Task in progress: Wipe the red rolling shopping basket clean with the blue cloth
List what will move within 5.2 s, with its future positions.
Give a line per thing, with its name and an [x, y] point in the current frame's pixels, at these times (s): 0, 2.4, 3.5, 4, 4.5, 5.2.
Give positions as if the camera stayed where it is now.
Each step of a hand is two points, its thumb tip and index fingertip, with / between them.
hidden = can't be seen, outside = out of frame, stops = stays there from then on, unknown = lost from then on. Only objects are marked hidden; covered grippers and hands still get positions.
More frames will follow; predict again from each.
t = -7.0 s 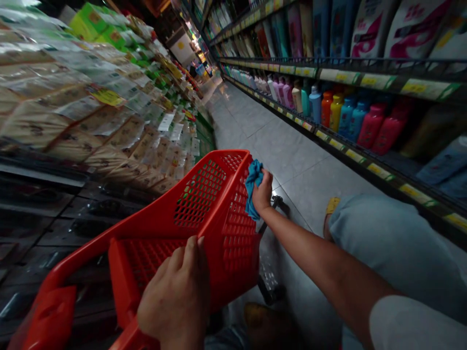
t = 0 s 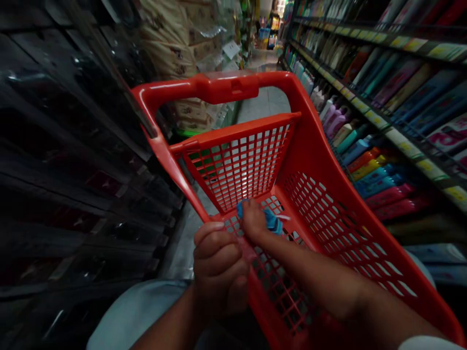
red rolling shopping basket: hidden [273, 210] [257, 214] [259, 220] [279, 233] [257, 210]
blue cloth: [264, 218] [234, 242] hidden hidden [331, 304] [402, 298]
right hand: [246, 217]/[243, 213] [235, 270]/[233, 267] unknown

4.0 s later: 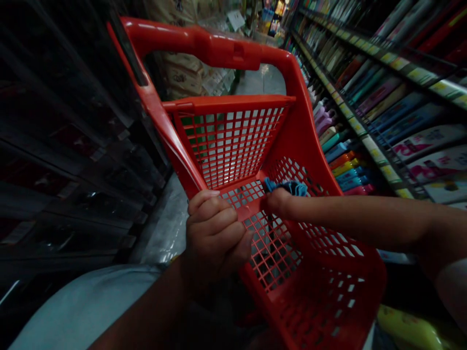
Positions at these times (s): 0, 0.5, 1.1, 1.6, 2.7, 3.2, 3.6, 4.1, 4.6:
red rolling shopping basket: [259, 190] [276, 203] [255, 184] [276, 178] [272, 162] [276, 153] [268, 152] [260, 150] [269, 153]
blue cloth: hidden [302, 272] [363, 258] [292, 229] [268, 216] [271, 214] [265, 206] [269, 193] [266, 195]
left hand: [247, 227]/[240, 243] [244, 224]/[240, 233] [257, 234]/[231, 210] [334, 275]/[310, 249] [296, 250]/[285, 251] [287, 249]/[268, 251] unknown

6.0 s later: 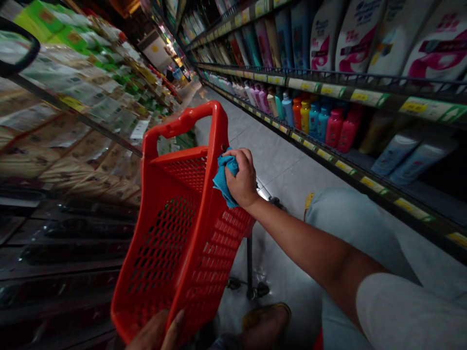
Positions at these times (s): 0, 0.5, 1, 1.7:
blue cloth: [225, 180] [227, 170] [253, 226] [235, 201]
right hand: [233, 169]/[228, 161] [230, 151]/[229, 149] [248, 202]/[250, 208] [245, 175]/[239, 168]

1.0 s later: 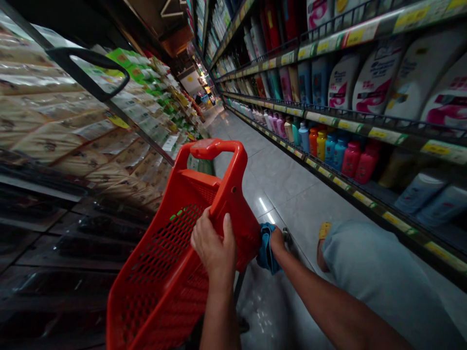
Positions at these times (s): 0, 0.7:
blue cloth: [266, 247] [264, 217]
left hand: [226, 214]/[210, 207] [222, 251]/[217, 236]
right hand: [263, 221]/[265, 227] [274, 195]/[270, 188]

